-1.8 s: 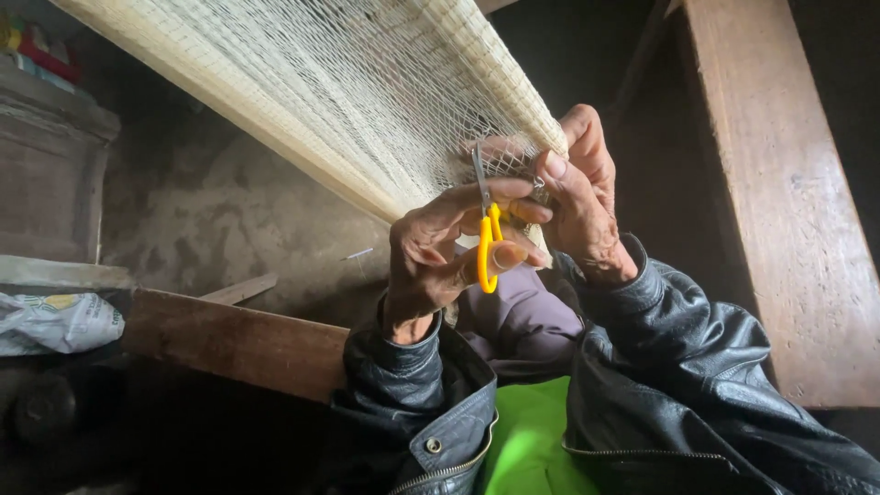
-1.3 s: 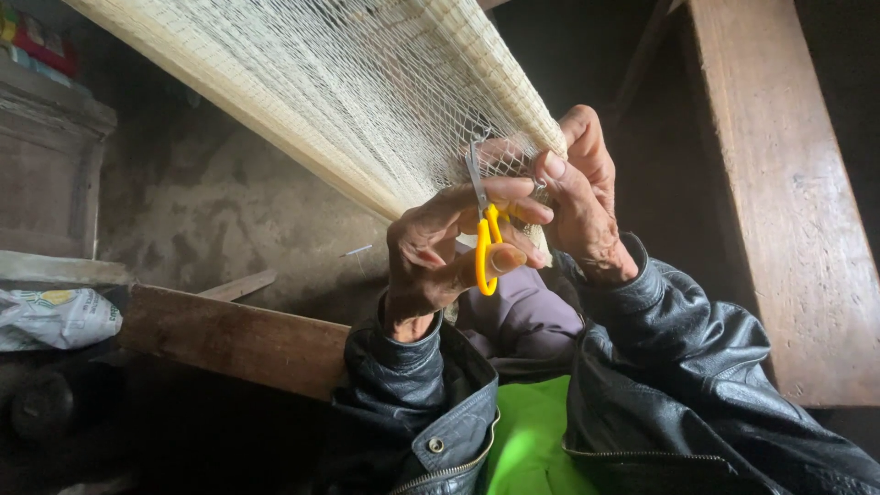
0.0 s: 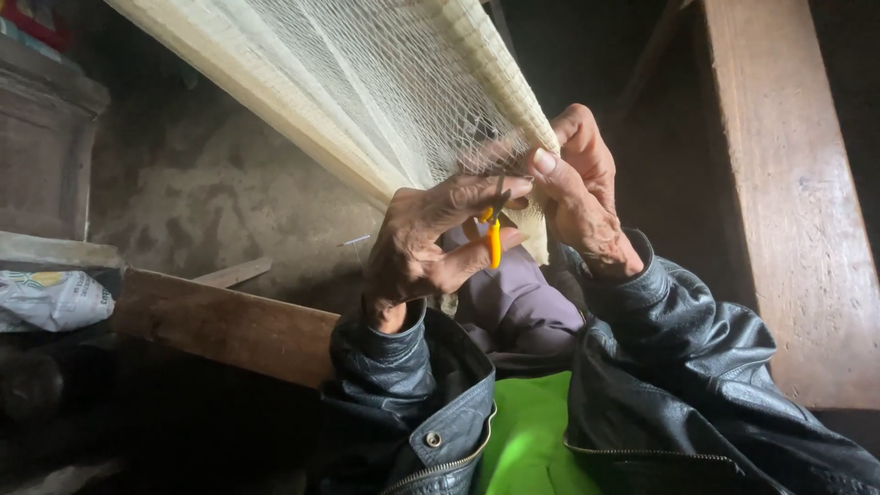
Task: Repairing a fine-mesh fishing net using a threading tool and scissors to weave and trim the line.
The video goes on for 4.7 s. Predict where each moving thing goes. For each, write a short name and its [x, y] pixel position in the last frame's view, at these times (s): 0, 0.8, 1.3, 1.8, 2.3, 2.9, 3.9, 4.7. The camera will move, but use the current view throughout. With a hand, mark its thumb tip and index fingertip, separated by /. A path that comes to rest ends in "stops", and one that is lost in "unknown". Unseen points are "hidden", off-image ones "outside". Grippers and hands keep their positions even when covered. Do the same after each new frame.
yellow-handled scissors: [494, 221] [456, 239] [415, 211] [432, 178] [412, 155] [406, 185] [397, 188] [416, 180]
left hand: [523, 240]/[519, 191] [476, 291]/[497, 216] [449, 211]/[428, 184] [466, 165]/[438, 137] [442, 150]/[422, 119] [441, 173]/[416, 150] [438, 184]/[412, 160] [453, 174]/[428, 156]

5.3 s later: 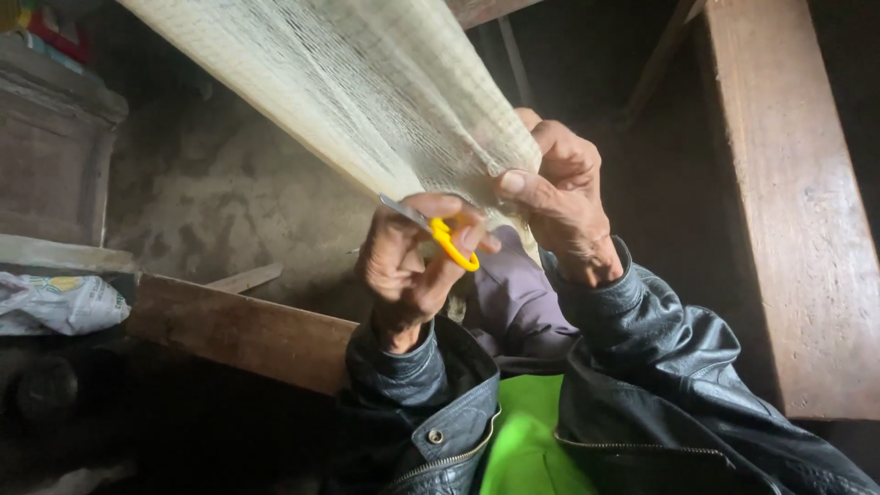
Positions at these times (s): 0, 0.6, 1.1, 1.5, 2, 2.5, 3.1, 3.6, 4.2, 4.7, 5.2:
yellow-handled scissors: [437, 231] [484, 256] [485, 250] [487, 234] [475, 230] [478, 233] [472, 239] [465, 243] [443, 246] [437, 235] [434, 231]
cream fine-mesh fishing net: [385, 89] [391, 92] [378, 98] [379, 99] [364, 99] [365, 100] [357, 100] [352, 101] [345, 102] [353, 106] [362, 107]
left hand: [464, 246]/[447, 214] [504, 294]/[517, 228] [511, 287]/[532, 228] [512, 286]/[530, 218] [505, 281]/[520, 216] [506, 284]/[521, 215] [498, 282]/[510, 218] [487, 280]/[499, 216] [476, 257]/[457, 210] [456, 232]/[432, 205] [454, 222]/[429, 200]
right hand: [505, 177]/[519, 178] [522, 150]/[532, 144] [518, 170]/[529, 157] [515, 175]/[523, 152] [500, 175]/[513, 152] [495, 186]/[509, 167] [483, 194]/[499, 172] [487, 195]/[503, 174] [470, 212]/[485, 192] [477, 215]/[486, 195] [485, 207]/[494, 189]

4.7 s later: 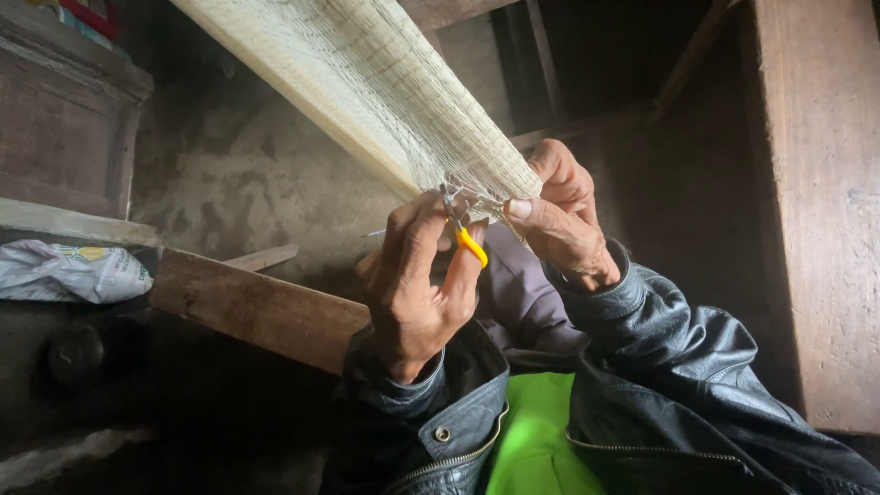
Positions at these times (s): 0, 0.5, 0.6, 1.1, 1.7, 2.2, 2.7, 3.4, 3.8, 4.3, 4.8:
yellow-handled scissors: [461, 230] [457, 225] [455, 225] [462, 224] [460, 221] [449, 223] [460, 215] [461, 211] [461, 210] [455, 210] [445, 208]
cream fine-mesh fishing net: [380, 89] [389, 91] [392, 93] [401, 104] [402, 102] [400, 106] [407, 105] [411, 106] [409, 106] [410, 104] [403, 98]
left hand: [480, 227]/[457, 198] [479, 217]/[454, 192] [477, 216]/[451, 192] [480, 219]/[454, 191] [477, 218]/[454, 189] [481, 225]/[456, 192] [484, 218]/[459, 186] [483, 214]/[463, 179] [485, 211]/[467, 175] [471, 212]/[459, 180] [471, 209]/[444, 174]
right hand: [504, 211]/[515, 190] [513, 202]/[523, 184] [515, 204]/[524, 184] [522, 190]/[532, 167] [519, 187]/[530, 162] [521, 184]/[529, 161] [526, 184]/[531, 158] [530, 180]/[540, 154] [528, 180]/[538, 152] [528, 184]/[539, 160] [530, 184]/[545, 156]

